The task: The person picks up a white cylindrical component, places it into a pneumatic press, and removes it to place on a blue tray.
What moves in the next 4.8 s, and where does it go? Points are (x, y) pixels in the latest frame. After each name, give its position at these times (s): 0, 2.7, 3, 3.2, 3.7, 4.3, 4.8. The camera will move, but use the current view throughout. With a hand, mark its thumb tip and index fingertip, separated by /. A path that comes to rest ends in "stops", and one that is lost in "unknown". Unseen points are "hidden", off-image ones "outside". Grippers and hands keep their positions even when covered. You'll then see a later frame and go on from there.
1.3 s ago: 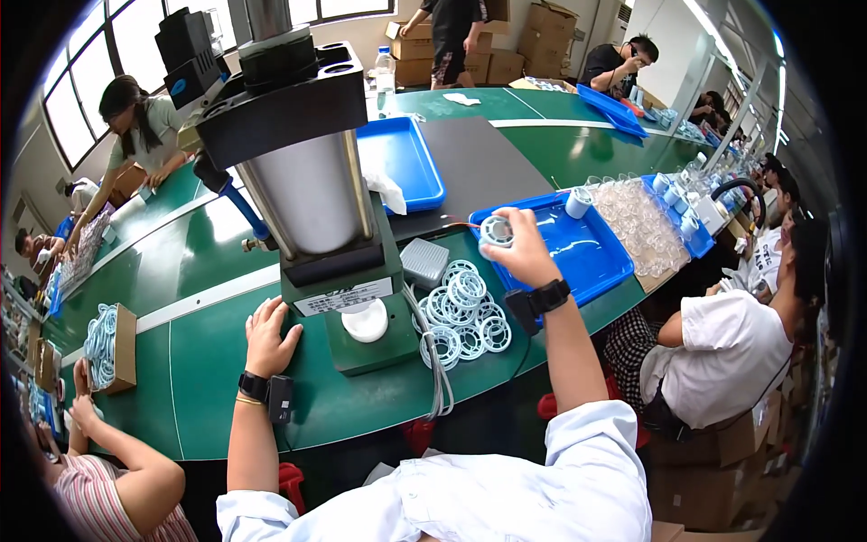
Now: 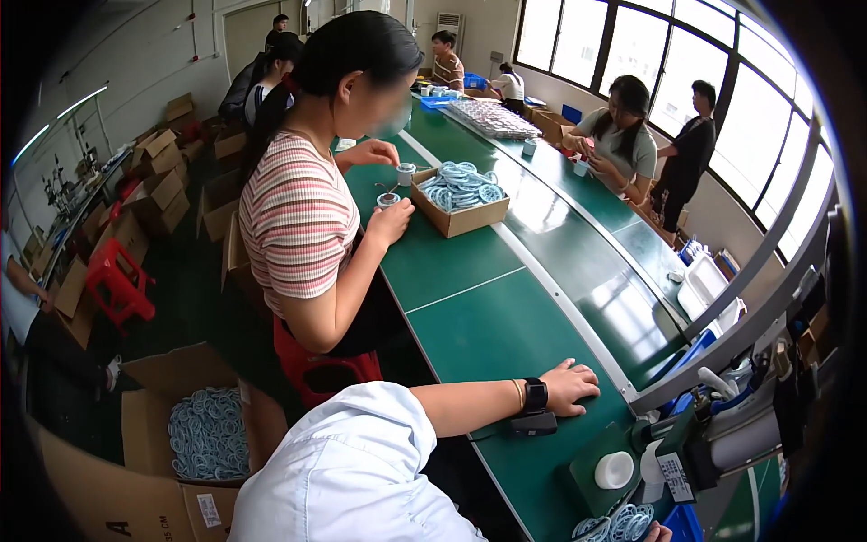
white cylindrical component with wires: (389, 205) (389, 205) (389, 205) (389, 205) (389, 205) (389, 205) (435, 252)

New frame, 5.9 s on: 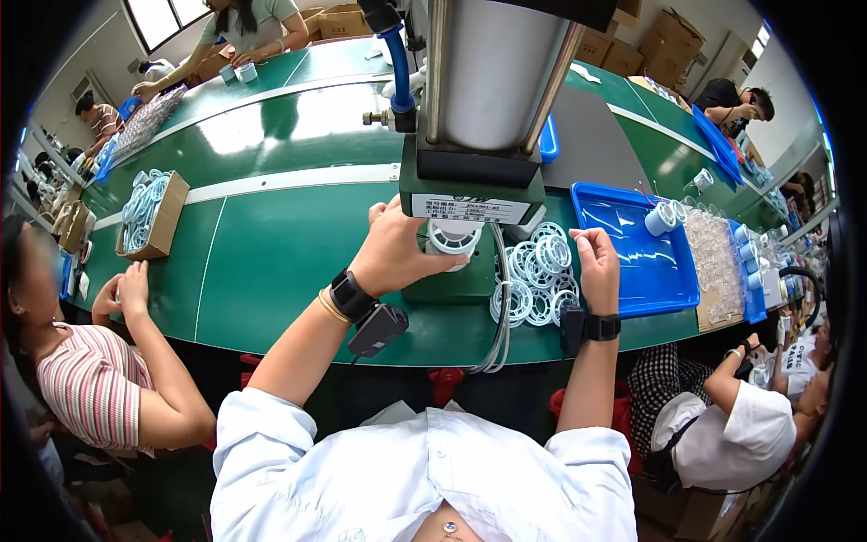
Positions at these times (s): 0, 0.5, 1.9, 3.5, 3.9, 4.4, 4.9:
white cylindrical component with wires: (452, 240) (643, 214) stops
white cylindrical component with wires: (105, 258) (105, 258) (105, 258) (105, 258) (105, 258) (263, 235) (404, 217)
left hand: (459, 263)/(452, 223) (362, 213)/(354, 185) (353, 230)/(349, 201) unknown
right hand: (577, 239)/(574, 241) (515, 249)/(516, 223) (598, 224)/(596, 223) (591, 242)/(587, 245) (590, 241)/(587, 244) (588, 242)/(584, 247) (577, 246)/(578, 247)

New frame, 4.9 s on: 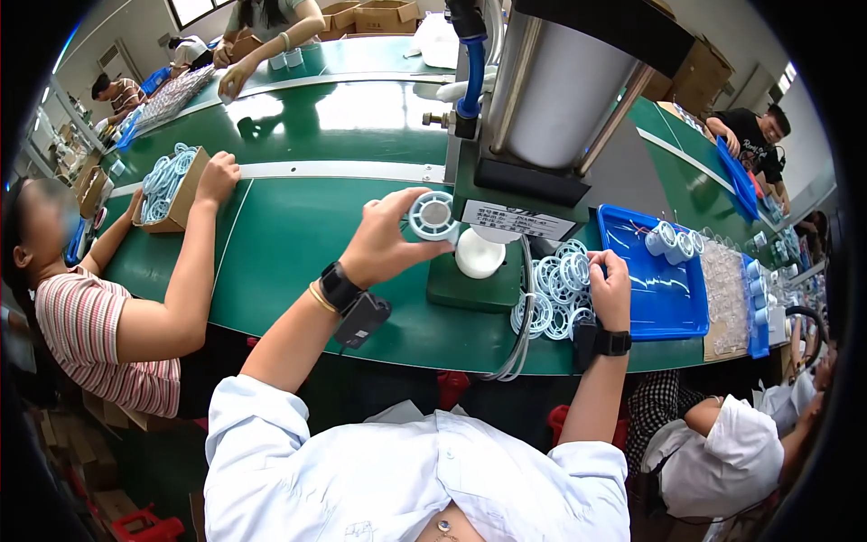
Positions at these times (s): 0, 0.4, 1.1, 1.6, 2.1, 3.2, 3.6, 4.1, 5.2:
white cylindrical component with wires: (435, 218) (484, 245) (484, 252) (552, 216) (649, 242) stops
left hand: (448, 246)/(437, 199) (497, 269)/(489, 222) (407, 234)/(400, 200) (395, 236)/(395, 205) (413, 233)/(411, 203) (422, 228)/(419, 198) (424, 220)/(420, 191) (418, 226)/(425, 200) unknown
right hand: (596, 264)/(596, 266) (570, 253)/(566, 250) (547, 260)/(546, 239) (533, 230)/(557, 194) (649, 245)/(664, 221) (613, 268)/(615, 261) (607, 271)/(606, 270) stops

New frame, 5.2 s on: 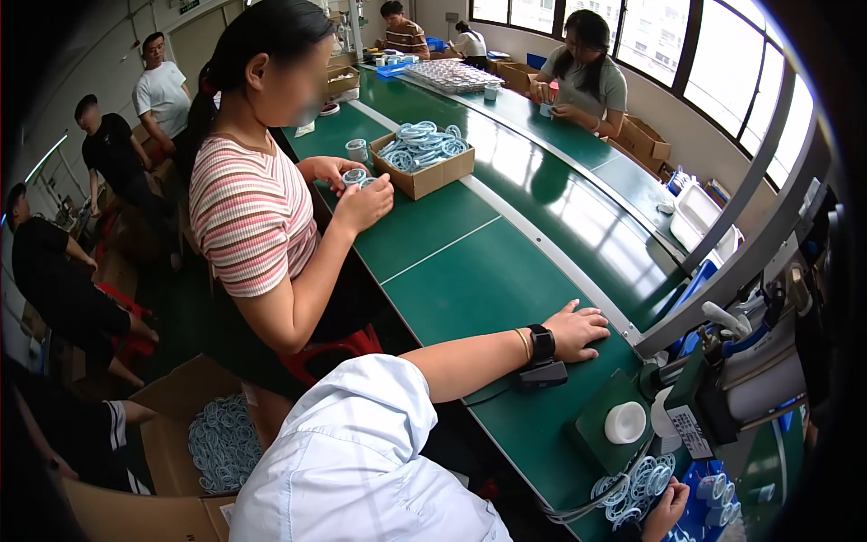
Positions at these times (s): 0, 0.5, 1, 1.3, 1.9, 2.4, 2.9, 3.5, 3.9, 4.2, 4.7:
white cylindrical component with wires: (355, 180) (355, 180) (355, 180) (355, 180) (355, 180) (355, 180) (473, 275) (609, 383) (616, 409) (701, 479) (701, 479)
right hand: (671, 486)/(671, 486) (671, 488)/(672, 487) (673, 489)/(671, 490) (673, 490)/(671, 491) (672, 489)/(670, 491) (674, 486)/(670, 489) (673, 484)/(667, 488) (669, 484)/(666, 487) (677, 479)/(676, 473) (647, 454)/(658, 443) (637, 442)/(646, 433)

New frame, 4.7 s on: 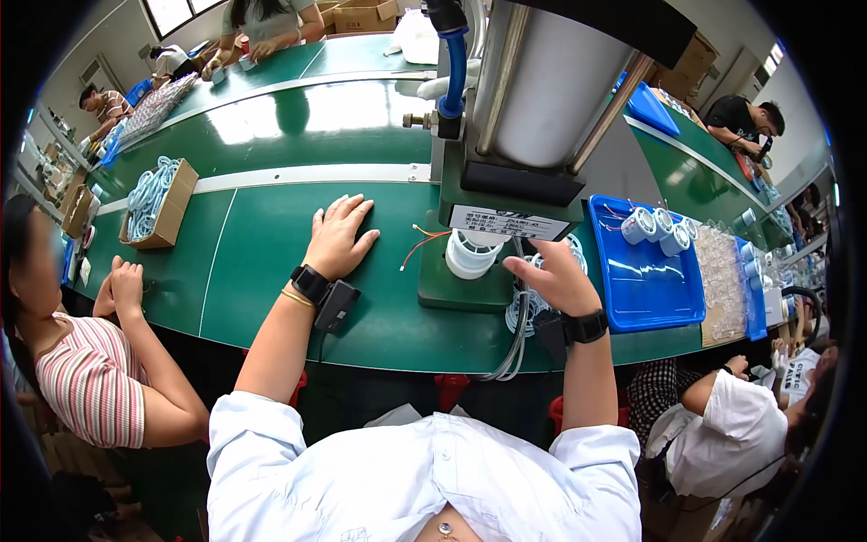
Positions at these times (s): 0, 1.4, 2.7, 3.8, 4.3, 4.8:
right hand: (511, 257)/(517, 240) (610, 269)/(603, 271) (610, 267)/(604, 270) unknown

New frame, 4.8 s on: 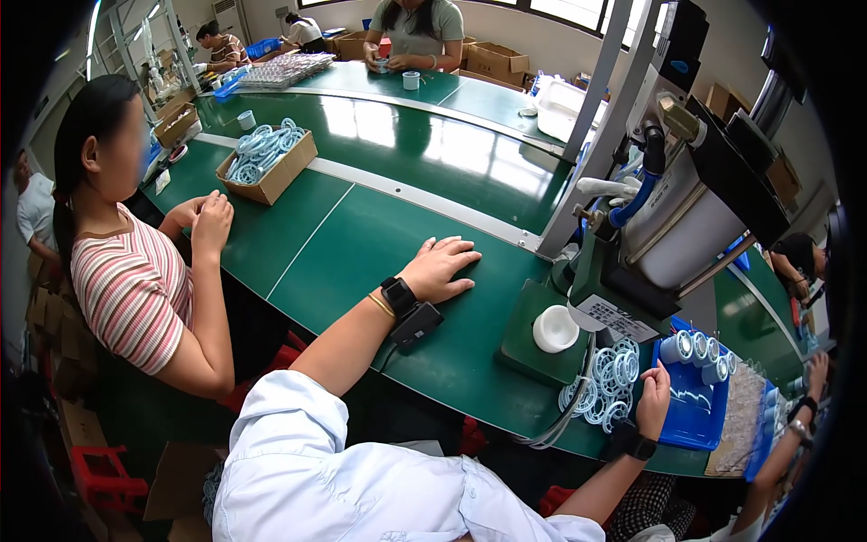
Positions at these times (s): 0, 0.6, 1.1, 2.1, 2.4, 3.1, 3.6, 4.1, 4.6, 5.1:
white cylindrical component with wires: (205, 213) (205, 213) (205, 213) (205, 213) (357, 254) (498, 295) (556, 322) (548, 326) (544, 322) (694, 390)
left hand: (469, 286)/(477, 256) (469, 286)/(478, 256) (452, 282)/(464, 253) (422, 243)/(427, 214) (364, 272)/(368, 234) (496, 320)/(502, 275) (556, 344)/(559, 304) (478, 276)/(478, 248) (473, 279)/(479, 250) (466, 275)/(468, 252)
right hand: (651, 378)/(644, 380) (652, 379)/(645, 381) (643, 378)/(636, 377) (646, 380)/(640, 380) (648, 380)/(643, 382) (644, 372)/(641, 372) (642, 364)/(637, 352) (605, 345)/(606, 336) (552, 329)/(562, 307) (691, 385)/(707, 381)

